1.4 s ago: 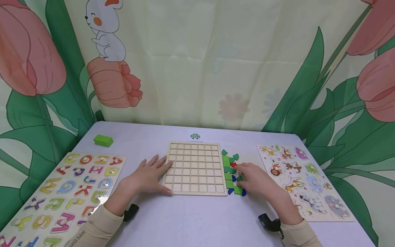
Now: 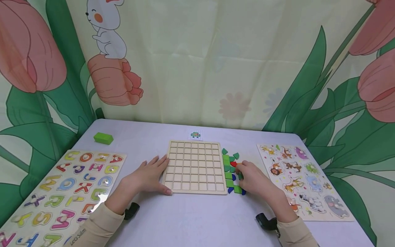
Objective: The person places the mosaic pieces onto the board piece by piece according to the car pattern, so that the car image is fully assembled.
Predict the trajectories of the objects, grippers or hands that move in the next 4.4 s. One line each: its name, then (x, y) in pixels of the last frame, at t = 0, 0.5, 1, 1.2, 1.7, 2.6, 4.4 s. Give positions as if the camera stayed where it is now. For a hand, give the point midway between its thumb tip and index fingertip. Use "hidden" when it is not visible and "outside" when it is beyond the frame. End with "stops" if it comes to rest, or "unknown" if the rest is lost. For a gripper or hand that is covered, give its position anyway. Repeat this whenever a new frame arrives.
dark green quarter-circle tile: (239, 176) (240, 173) (229, 169) (225, 168) (210, 160) (188, 156) (187, 156)
right hand: (239, 179) (240, 176) (229, 172) (225, 170) (210, 163) (189, 157) (187, 157)

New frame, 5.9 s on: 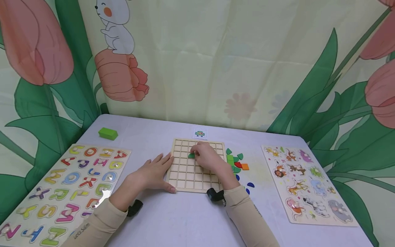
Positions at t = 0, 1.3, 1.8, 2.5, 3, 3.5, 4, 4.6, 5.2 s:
light green square tile: (230, 159) (230, 159) (230, 159) (230, 159) (229, 158) (230, 157) (225, 155) (213, 154) (204, 155)
right hand: (194, 155) (211, 154) (227, 155) (232, 156) (232, 157) (231, 157) (226, 156) (214, 156) (205, 157)

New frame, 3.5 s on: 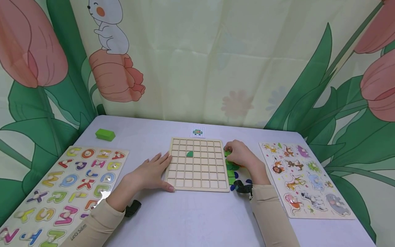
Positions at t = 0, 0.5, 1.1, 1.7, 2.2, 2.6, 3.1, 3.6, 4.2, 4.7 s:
light green square tile: (228, 155) (223, 153) (211, 152) (202, 154) (197, 154) stops
right hand: (229, 155) (224, 154) (212, 154) (203, 156) (199, 155) (198, 154) (199, 154) (200, 153) (216, 146) (228, 146)

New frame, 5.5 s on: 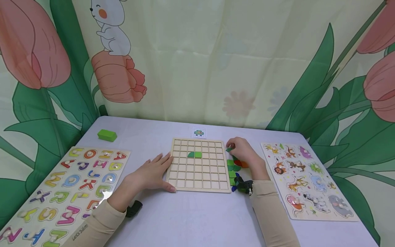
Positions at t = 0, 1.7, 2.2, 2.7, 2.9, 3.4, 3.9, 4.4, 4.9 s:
dark green quarter-circle tile: (229, 149) (228, 148) (220, 149) (210, 151) (207, 152) (205, 154) stops
right hand: (231, 150) (231, 148) (223, 148) (212, 150) (210, 151) (209, 151) (206, 155) (208, 156) (215, 156)

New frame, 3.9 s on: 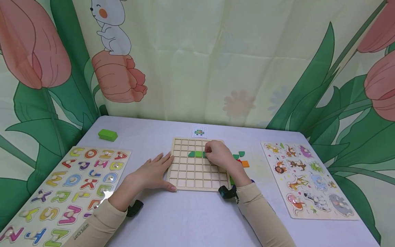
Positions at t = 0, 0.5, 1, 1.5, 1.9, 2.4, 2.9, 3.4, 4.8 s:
right hand: (207, 155) (208, 156) (215, 156) (226, 155) (233, 163) (231, 166) (233, 166) (231, 164) (230, 162)

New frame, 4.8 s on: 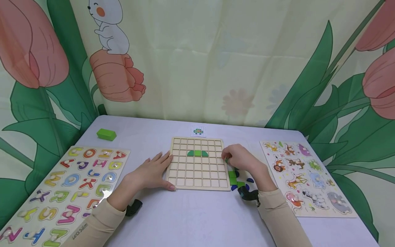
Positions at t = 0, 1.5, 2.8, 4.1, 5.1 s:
dark green quarter-circle tile: (226, 159) (191, 159) (183, 160) stops
right hand: (229, 161) (192, 158) (185, 159) (189, 158) (219, 156)

